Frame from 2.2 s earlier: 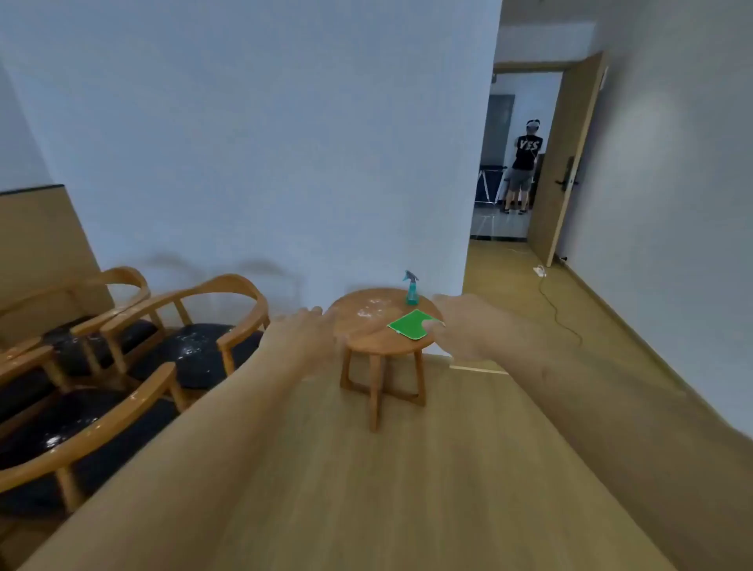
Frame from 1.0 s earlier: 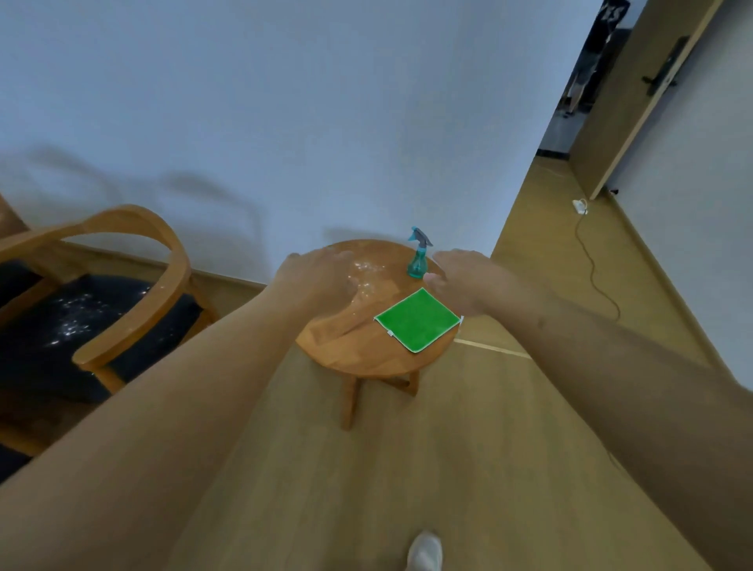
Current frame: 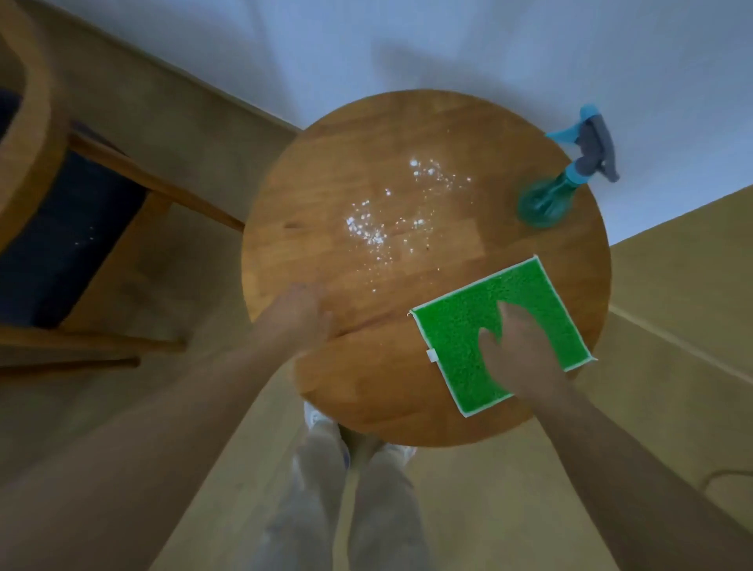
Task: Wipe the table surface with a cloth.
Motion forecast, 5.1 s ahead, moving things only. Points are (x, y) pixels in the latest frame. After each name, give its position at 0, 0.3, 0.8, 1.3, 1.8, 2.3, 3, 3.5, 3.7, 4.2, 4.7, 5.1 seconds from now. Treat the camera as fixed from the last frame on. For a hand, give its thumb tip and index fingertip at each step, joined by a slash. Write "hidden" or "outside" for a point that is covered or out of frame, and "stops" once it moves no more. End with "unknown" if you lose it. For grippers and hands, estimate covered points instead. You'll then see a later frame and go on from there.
green cloth with white trim: (500, 334) (503, 337) (477, 345) (472, 249) (382, 259) (452, 256) (407, 171) (374, 201) (384, 193) (406, 176) (331, 191) (352, 284)
left hand: (329, 310)/(326, 287) (333, 279)/(313, 243) (300, 261)/(270, 236) (300, 263)/(271, 238) (297, 263)/(271, 237) (297, 265)/(272, 243) (297, 269)/(274, 249) (297, 265)/(273, 241) (296, 266)/(272, 242) (296, 267)/(273, 246) (291, 263)/(272, 240) (269, 264)/(276, 254)
right hand: (482, 328)/(504, 300) (469, 302)/(515, 281) (433, 308)/(474, 294) (430, 216)/(468, 195) (336, 250)/(350, 217) (413, 226)/(439, 201) (362, 154)/(382, 122) (367, 154)/(372, 182) unknown

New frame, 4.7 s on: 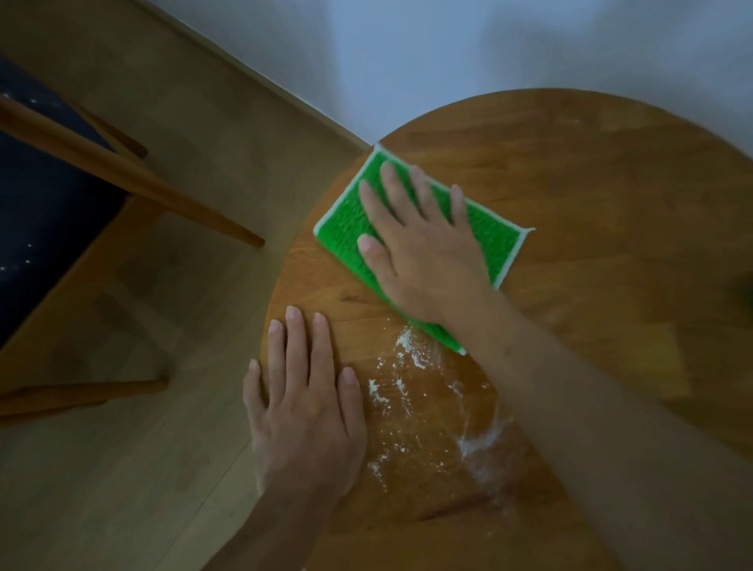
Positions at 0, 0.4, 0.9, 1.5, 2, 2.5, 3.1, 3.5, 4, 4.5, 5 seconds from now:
green cloth with white trim: (421, 241) (438, 405) (482, 267) (598, 415) (435, 474) (443, 433) (458, 374) (440, 422) outside (356, 400) (510, 415)
left hand: (346, 367)/(314, 316) (310, 375)/(321, 348) (317, 373)/(317, 332) (304, 374)/(314, 337) (262, 370)/(295, 342) (230, 371)/(274, 347) (228, 401)/(245, 373) (214, 434)/(256, 401) (218, 481)/(283, 464) (228, 493)/(285, 480) (178, 402)/(231, 382)
right hand: (363, 232)/(369, 179) (380, 434)/(366, 367) (423, 234)/(451, 184) (547, 378)/(562, 321) (375, 417)/(425, 372) (409, 385)/(403, 336) (393, 351)/(406, 292) (372, 419)/(377, 356) outside/(320, 517) (294, 381)/(314, 321) (450, 372)/(491, 320)

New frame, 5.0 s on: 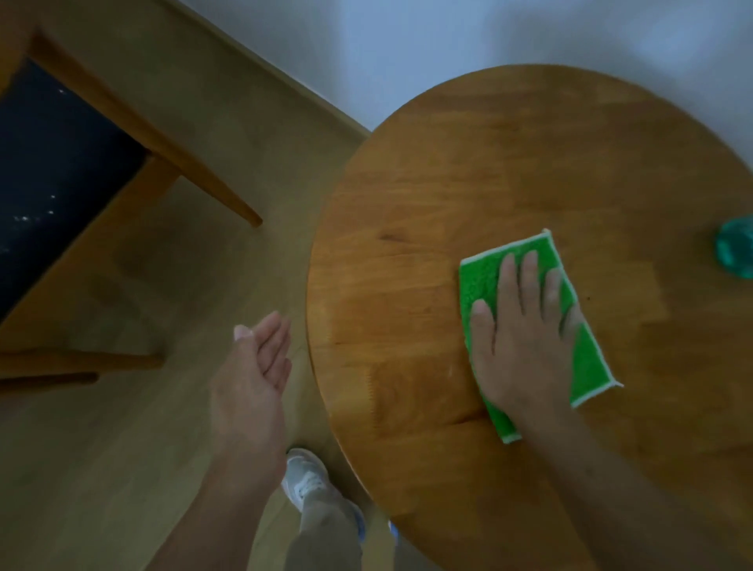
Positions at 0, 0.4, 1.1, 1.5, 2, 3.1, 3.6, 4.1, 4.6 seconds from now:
green cloth with white trim: (532, 334) (534, 356) (535, 310) (552, 253) (464, 232) (470, 325) (428, 345) (429, 457) (367, 313)
left hand: (241, 325)/(285, 311) (329, 279)/(292, 256) (351, 272)/(301, 258) (352, 270)/(301, 258) (348, 275)/(301, 261) (352, 272)/(303, 254) (319, 300)/(318, 262) (295, 356)/(317, 324) (263, 340)/(285, 351)
right hand: (481, 299)/(511, 259) (482, 347)/(483, 296) (476, 297)/(494, 250) (498, 245)/(501, 202) (409, 231)/(418, 182) (410, 330)/(410, 278) (375, 341)/(387, 289) (373, 476)/(365, 408) (314, 312)/(317, 260)

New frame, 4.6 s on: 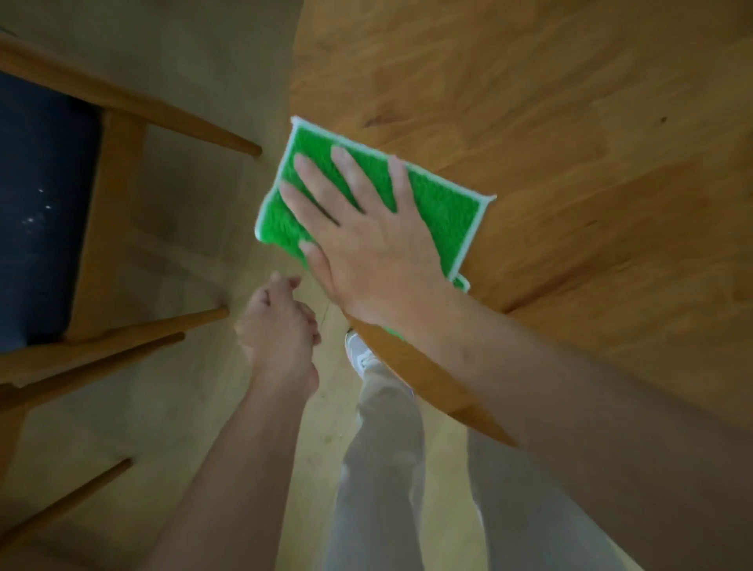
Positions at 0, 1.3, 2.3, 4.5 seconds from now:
green cloth with white trim: (371, 224) (635, 385) outside outside
left hand: (277, 280)/(302, 285) (684, 224)/(638, 158) (751, 233)/(687, 140) outside
right hand: (312, 240)/(297, 179) (570, 382)/(578, 322) outside outside

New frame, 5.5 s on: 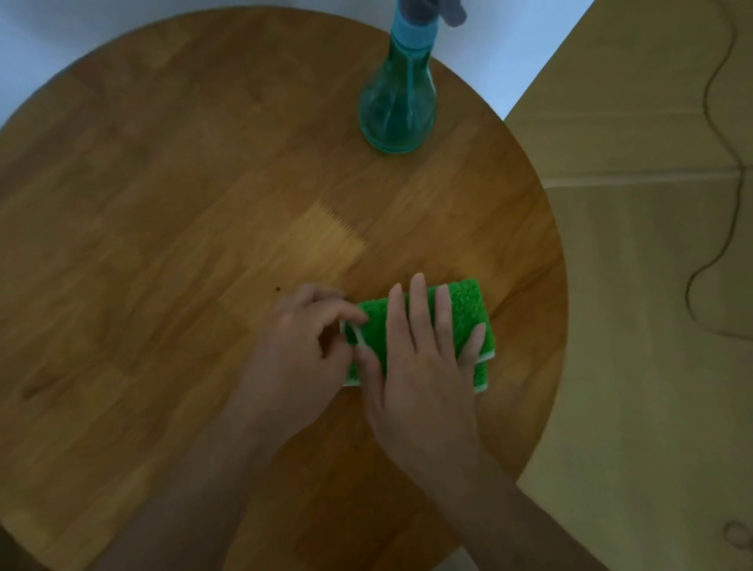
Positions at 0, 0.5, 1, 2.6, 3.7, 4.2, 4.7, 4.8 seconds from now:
green cloth with white trim: (419, 336) (448, 261) (474, 292) (172, 133) hidden (314, 71) (216, 77) (157, 98)
teal spray bottle: (406, 71) (406, 71) (406, 71) outside hidden hidden outside outside
left hand: (340, 329)/(368, 320) (283, 323)/(170, 249) (329, 226)/(253, 160) outside unknown
right hand: (366, 338)/(397, 283) (390, 249)/(438, 205) (413, 308)/(480, 228) (80, 98)/(119, 31) unknown

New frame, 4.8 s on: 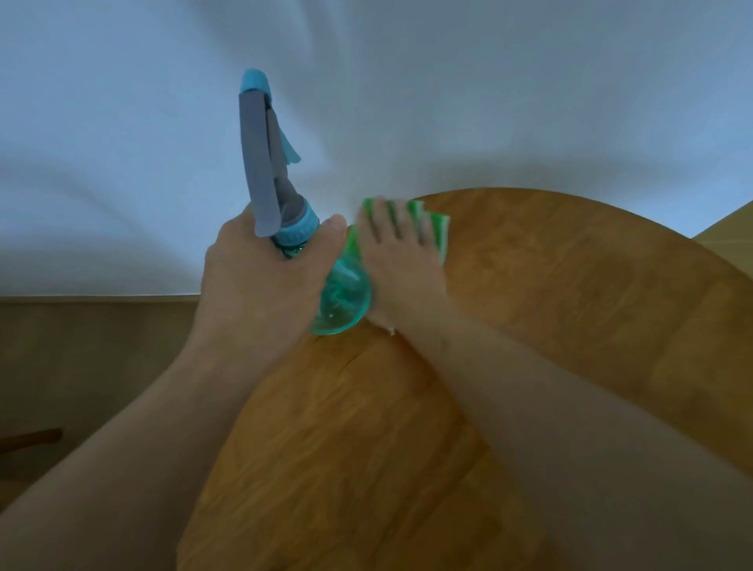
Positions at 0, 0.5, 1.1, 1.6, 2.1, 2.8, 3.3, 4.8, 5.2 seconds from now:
green cloth with white trim: (394, 257) (564, 250) outside outside outside outside outside outside outside
teal spray bottle: (301, 239) (433, 240) (678, 251) (660, 267) (660, 267) (660, 267) (660, 267) (660, 267) hidden
left hand: (330, 215)/(309, 232) (483, 213)/(452, 221) outside/(716, 236) outside/(620, 230) (634, 438)/(545, 374) outside/(216, 537) outside/(159, 556) outside outside
right hand: (339, 260)/(359, 198) (522, 235)/(538, 190) outside outside outside outside outside outside/(306, 512) outside

